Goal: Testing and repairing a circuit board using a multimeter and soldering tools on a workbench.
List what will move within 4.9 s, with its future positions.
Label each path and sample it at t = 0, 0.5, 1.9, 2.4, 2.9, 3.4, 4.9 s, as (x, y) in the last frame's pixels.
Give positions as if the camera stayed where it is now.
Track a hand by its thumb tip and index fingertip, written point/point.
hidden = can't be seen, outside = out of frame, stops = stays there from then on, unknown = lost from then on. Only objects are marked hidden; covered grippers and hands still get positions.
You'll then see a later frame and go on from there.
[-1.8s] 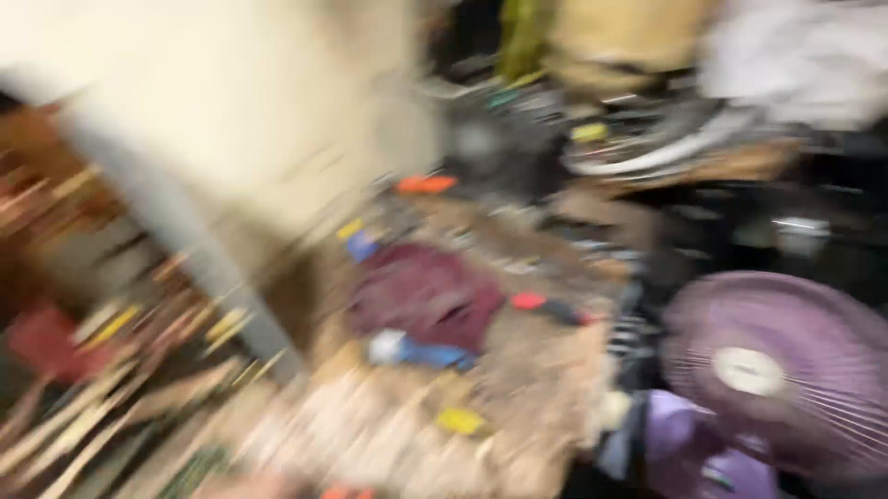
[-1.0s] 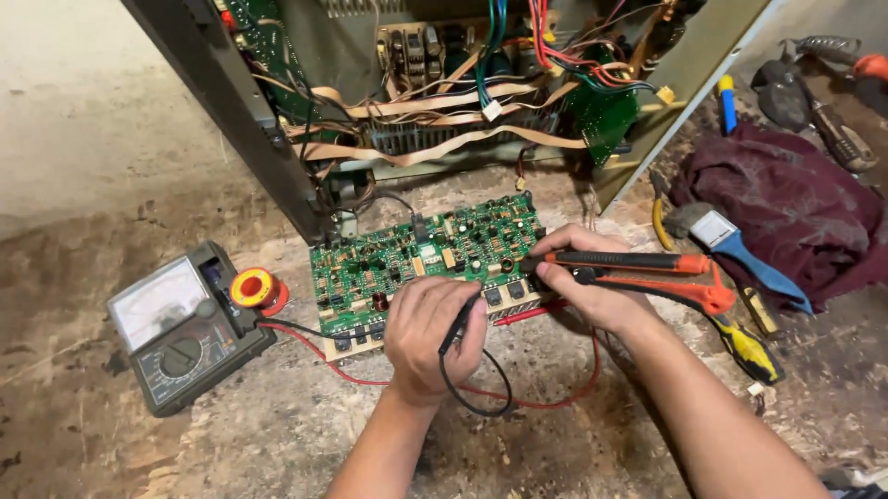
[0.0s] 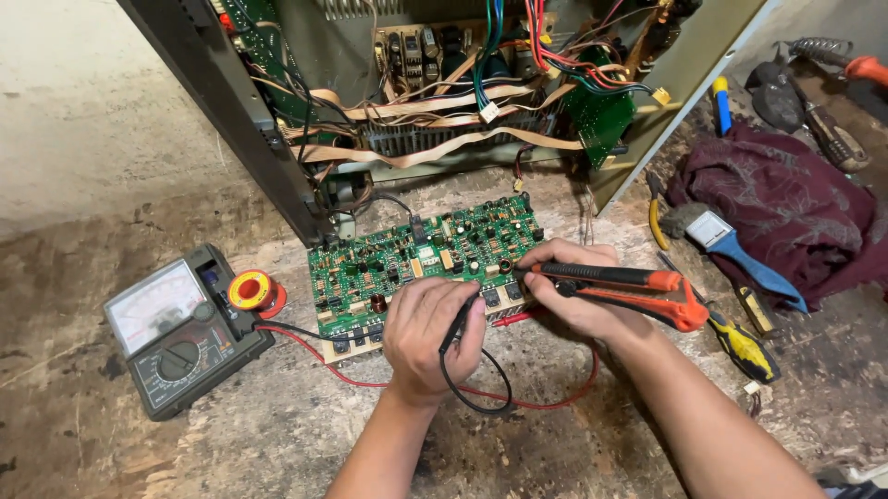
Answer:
green circuit board with heatsink: (422, 273) (421, 273) hidden hidden (461, 256) (419, 279) (429, 288)
black and orange utility knife: (604, 279) (603, 278) (685, 345) stops
blue-handled paintbrush: (731, 252) (731, 252) (716, 242) (697, 194) (668, 258) (609, 297) (702, 253)
black multimeter probe: (458, 323) (457, 323) hidden hidden hidden (429, 349) (424, 385)
right hand: (528, 274)/(520, 264) (529, 272)/(521, 264) (744, 282)/(764, 273) (744, 245)/(745, 230) (706, 269)/(702, 281) (577, 288)/(579, 275) (597, 291)/(579, 255)

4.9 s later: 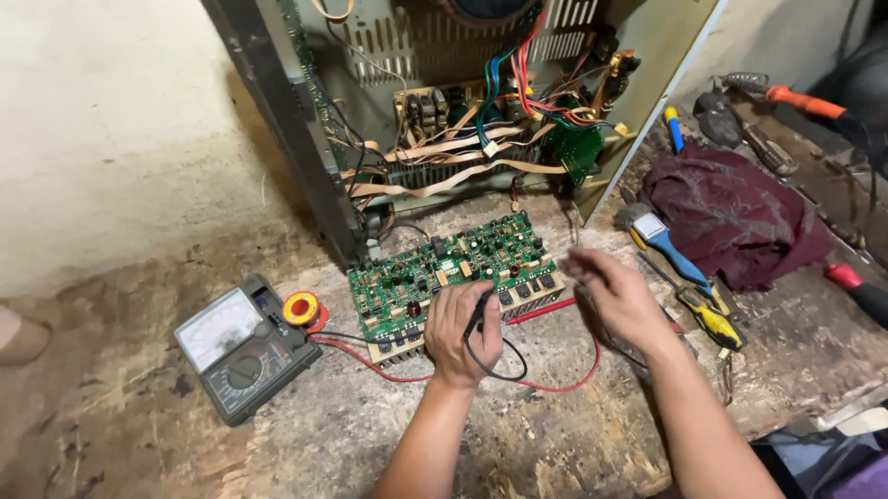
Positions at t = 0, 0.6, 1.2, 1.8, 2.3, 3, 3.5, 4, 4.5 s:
green circuit board with heatsink: (452, 284) (462, 301) (462, 301) (544, 348) (524, 318) stops
black multimeter probe: (477, 313) (436, 477) outside outside outside outside outside outside outside
red multimeter probe: (541, 310) (541, 310) (541, 310) (541, 310) (541, 310) (531, 404) (552, 428) (495, 445) (647, 352)
left hand: (494, 300)/(491, 289) (394, 451)/(392, 458) (363, 430)/(341, 385) (429, 282)/(421, 281) (441, 326)/(409, 274) outside outside/(336, 493) outside (468, 391)/(471, 355)
right hand: (584, 280)/(566, 252) (579, 223)/(537, 230) (609, 249)/(575, 237) (684, 395)/(651, 360) (586, 487)/(586, 442) (532, 432)/(555, 431) (543, 442)/(568, 465) (500, 482)/outside (659, 373)/(639, 381)

